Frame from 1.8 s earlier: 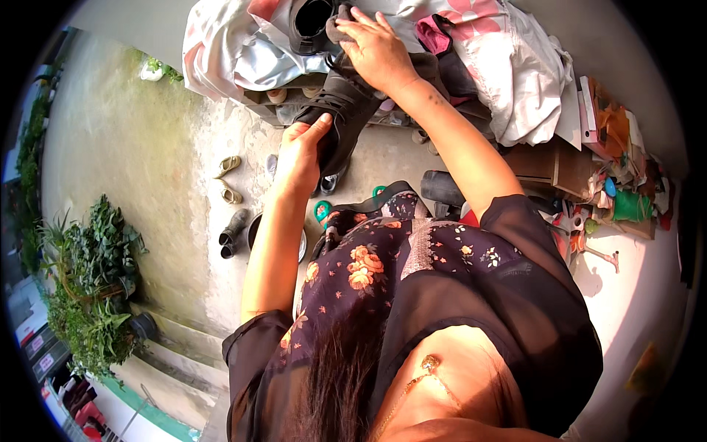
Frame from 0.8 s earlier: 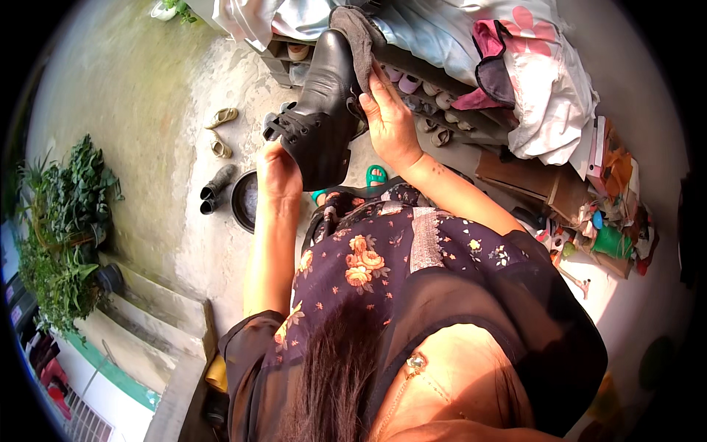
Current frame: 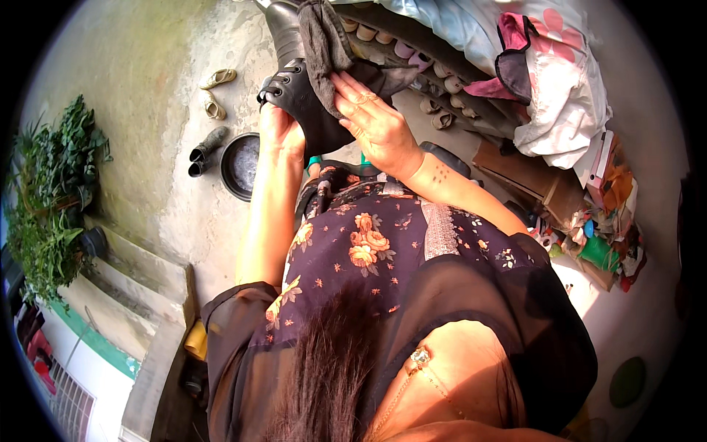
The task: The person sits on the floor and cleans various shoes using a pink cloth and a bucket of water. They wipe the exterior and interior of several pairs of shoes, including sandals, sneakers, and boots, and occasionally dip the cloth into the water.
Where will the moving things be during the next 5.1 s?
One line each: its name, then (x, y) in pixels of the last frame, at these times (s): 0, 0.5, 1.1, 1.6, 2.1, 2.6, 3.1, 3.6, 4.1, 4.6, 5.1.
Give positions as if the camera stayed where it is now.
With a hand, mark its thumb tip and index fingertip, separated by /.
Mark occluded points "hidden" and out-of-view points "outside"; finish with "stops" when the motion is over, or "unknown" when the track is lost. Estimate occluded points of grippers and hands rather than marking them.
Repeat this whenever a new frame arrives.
black leather ankle boot: (298, 83) (298, 77) (310, 116) (323, 112) (361, 89) (389, 90) (401, 100) (409, 128) (419, 128) (369, 137) (360, 142)
gray-brown cloth: (331, 53) (376, 72) (417, 65) (407, 69) (474, 15) (474, 15) (474, 15) hidden hidden hidden hidden
pink and purple-gray cloth: (508, 60) (508, 60) (508, 60) (508, 60) (507, 55) (532, 64) (537, 91) (433, 50) (449, 50) (381, 106) (405, 115)
left hand: (284, 78)/(301, 65) (275, 80)/(291, 65) (332, 131)/(336, 102) (343, 128)/(348, 101) (336, 106)/(343, 95) (343, 114)/(358, 100) (380, 93)/(395, 96) (385, 117)/(392, 121) (405, 144)/(391, 144) (384, 157)/(390, 141) (377, 153)/(388, 134)
right hand: (347, 116)/(336, 92) (402, 80)/(386, 62) (361, 69)/(356, 54) (423, 37)/(415, 34) (516, 52)/(535, 42) (565, 81)/(559, 76) (566, 103)/(563, 81) (446, 50)/(438, 36) (464, 64)/(454, 46) (398, 110)/(380, 98) (412, 121)/(407, 106)

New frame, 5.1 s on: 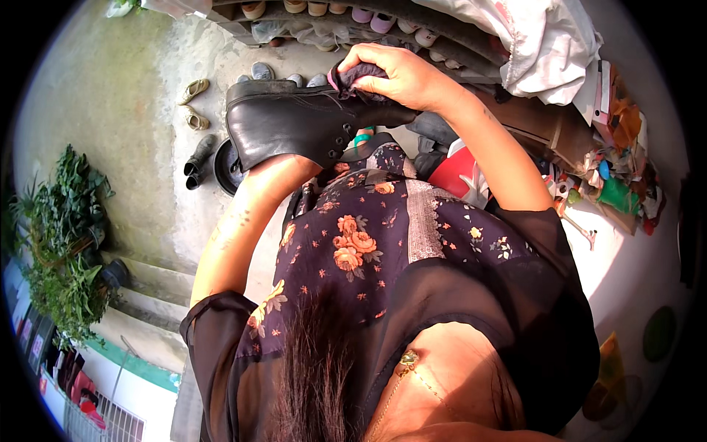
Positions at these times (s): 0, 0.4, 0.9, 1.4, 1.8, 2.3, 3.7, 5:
black leather ankle boot: (309, 122) (309, 129) (323, 146) (303, 122) (320, 135) (285, 122) (271, 100) (191, 118)
pink and purple-gray cloth: (356, 80) (339, 91) (309, 106) (296, 77) (271, 87) (336, 81) (318, 135) (304, 132)
left hand: (331, 129)/(338, 105) (333, 149)/(338, 121) (344, 154)/(344, 119) (330, 147)/(330, 129) (340, 144)/(341, 124) (311, 129)/(317, 112) (285, 134)/(284, 119) (162, 137)/(162, 122)
right hand: (358, 84)/(348, 70) (339, 105)/(337, 83) (305, 110)/(295, 92) (290, 88)/(288, 74) (268, 93)/(265, 73) (340, 90)/(338, 72) (302, 112)/(278, 101) (301, 99)/(283, 87)

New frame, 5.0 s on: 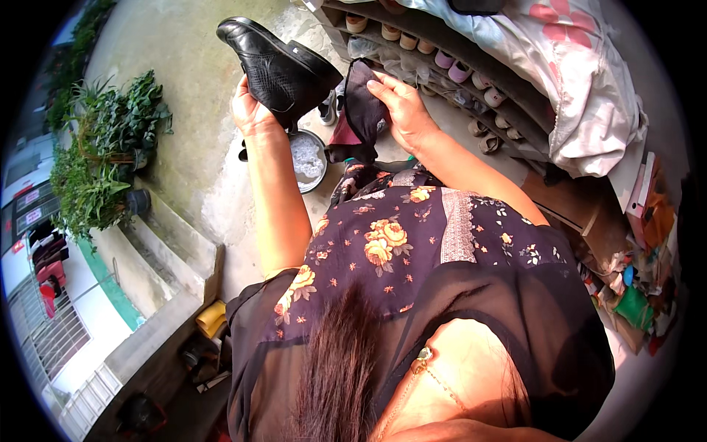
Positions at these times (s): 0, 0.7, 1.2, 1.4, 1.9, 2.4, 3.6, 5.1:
black leather ankle boot: (278, 72) (290, 99) (300, 97) (294, 80) (306, 72) (359, 90) (362, 56) (440, 149)
pink and purple-gray cloth: (360, 108) (341, 83) (309, 73) (330, 99) (370, 117) (355, 41) (455, 91) (468, 95)
left hand: (249, 75)/(255, 62) (261, 96)/(276, 77) (284, 90)/(294, 77) (283, 89)/(293, 77) (296, 84)/(305, 73) (358, 100)/(363, 113) (325, 61)/(349, 58) (429, 164)/(431, 151)
right hand: (368, 86)/(358, 75) (344, 72)/(326, 76) (318, 81)/(310, 57) (351, 112)/(330, 101) (376, 121)/(360, 110) (370, 47)/(352, 38) (482, 67)/(472, 59) (477, 99)/(483, 99)

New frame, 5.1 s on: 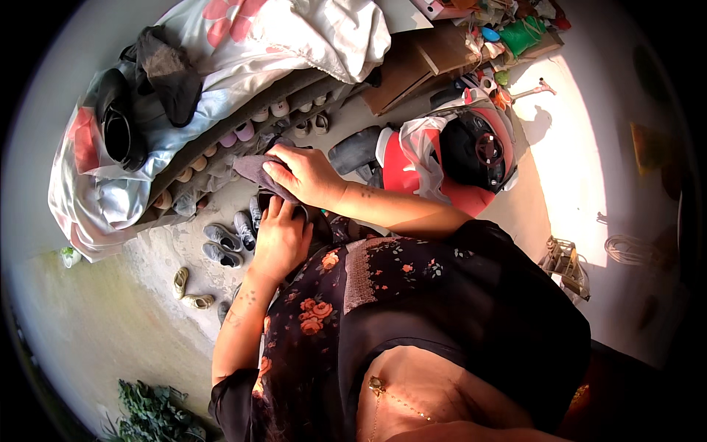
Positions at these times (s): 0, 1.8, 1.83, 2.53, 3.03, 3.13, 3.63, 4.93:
black leather ankle boot: (300, 212) (392, 9) (382, 6) (395, 1) stops
black leather ankle boot: (119, 119) (119, 119) (119, 119) (119, 119) (115, 117) (119, 116) (134, 132) (249, 113)
pink and purple-gray cloth: (261, 172) (430, 157) (428, 159) (416, 103) (357, 132) (350, 134) (320, 127) (279, 174)
left hand: (310, 229)/(299, 221) outside outside (331, 6)/(329, 3) (105, 128)/(110, 135) (103, 118)/(110, 124) (108, 173)/(118, 162) (270, 153)/(268, 139)
right hand: (267, 166)/(270, 157) (437, 151)/(436, 145) (436, 151)/(435, 145) (424, 93)/(420, 86) (364, 107)/(356, 103) (356, 109)/(348, 106) (347, 78)/(322, 82) (297, 155)/(259, 148)

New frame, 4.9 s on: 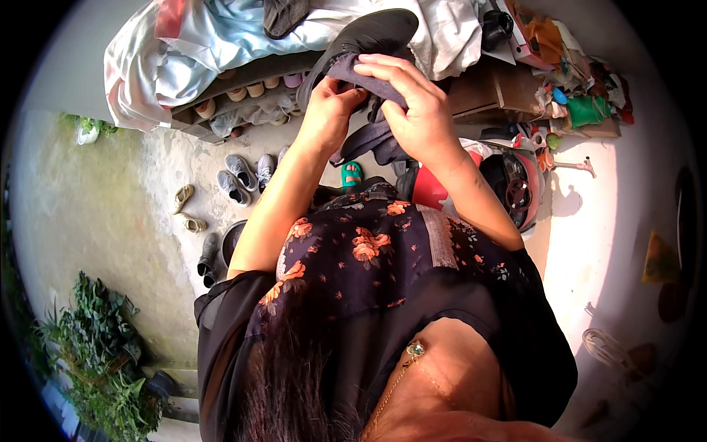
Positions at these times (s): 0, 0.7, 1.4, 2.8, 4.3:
black leather ankle boot: (359, 46) (389, 22) (419, 33) (427, 70) (368, 76)
pink and purple-gray cloth: (370, 99) (360, 90) (419, 102) (458, 117) (443, 69)
left hand: (360, 86)/(363, 75) (334, 83)/(350, 60) (391, 67)/(401, 54) (388, 109)/(379, 98) (405, 112)/(410, 100)
right hand: (391, 94)/(368, 68) (384, 106)/(372, 70) (436, 93)/(426, 55) (484, 83)/(466, 48) (411, 72)/(386, 48)

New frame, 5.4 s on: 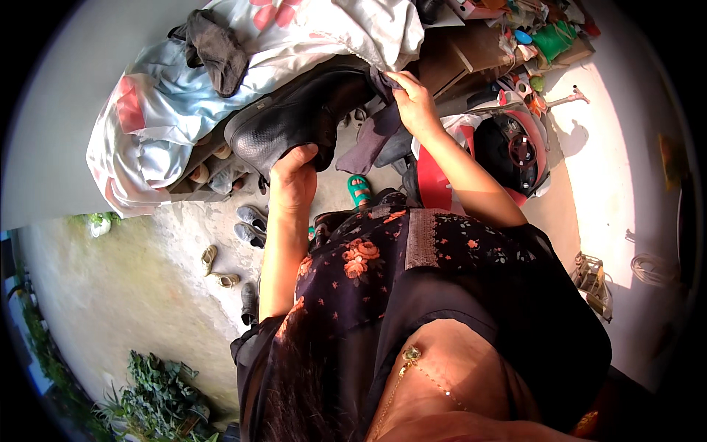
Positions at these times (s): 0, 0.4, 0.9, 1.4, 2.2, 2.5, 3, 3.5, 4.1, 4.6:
black leather ankle boot: (296, 116) (306, 80) (330, 112) (310, 99) (271, 54) (302, 74) (318, 107) (295, 133) (329, 116) (358, 166)
pink and purple-gray cloth: (376, 119) (411, 91) (336, 72) (303, 51) (355, 119) (358, 51) (375, 54) (323, 56) (369, 150) (306, 122)
left hand: (310, 148)/(306, 114) (250, 124)/(272, 94) (279, 115)/(321, 98) (260, 81)/(293, 61) (227, 71)/(242, 44) (278, 93)/(293, 73) (286, 116)/(306, 102) (278, 132)/(303, 114) (283, 117)/(305, 110) (347, 171)/(345, 167)
right hand: (397, 92)/(388, 78) (431, 62)/(421, 42) (347, 94)/(337, 58) (317, 64)/(308, 25) (377, 99)/(352, 100) (382, 74)/(356, 71) outside (337, 25)/(295, 22) (381, 103)/(367, 106) (317, 127)/(318, 103)

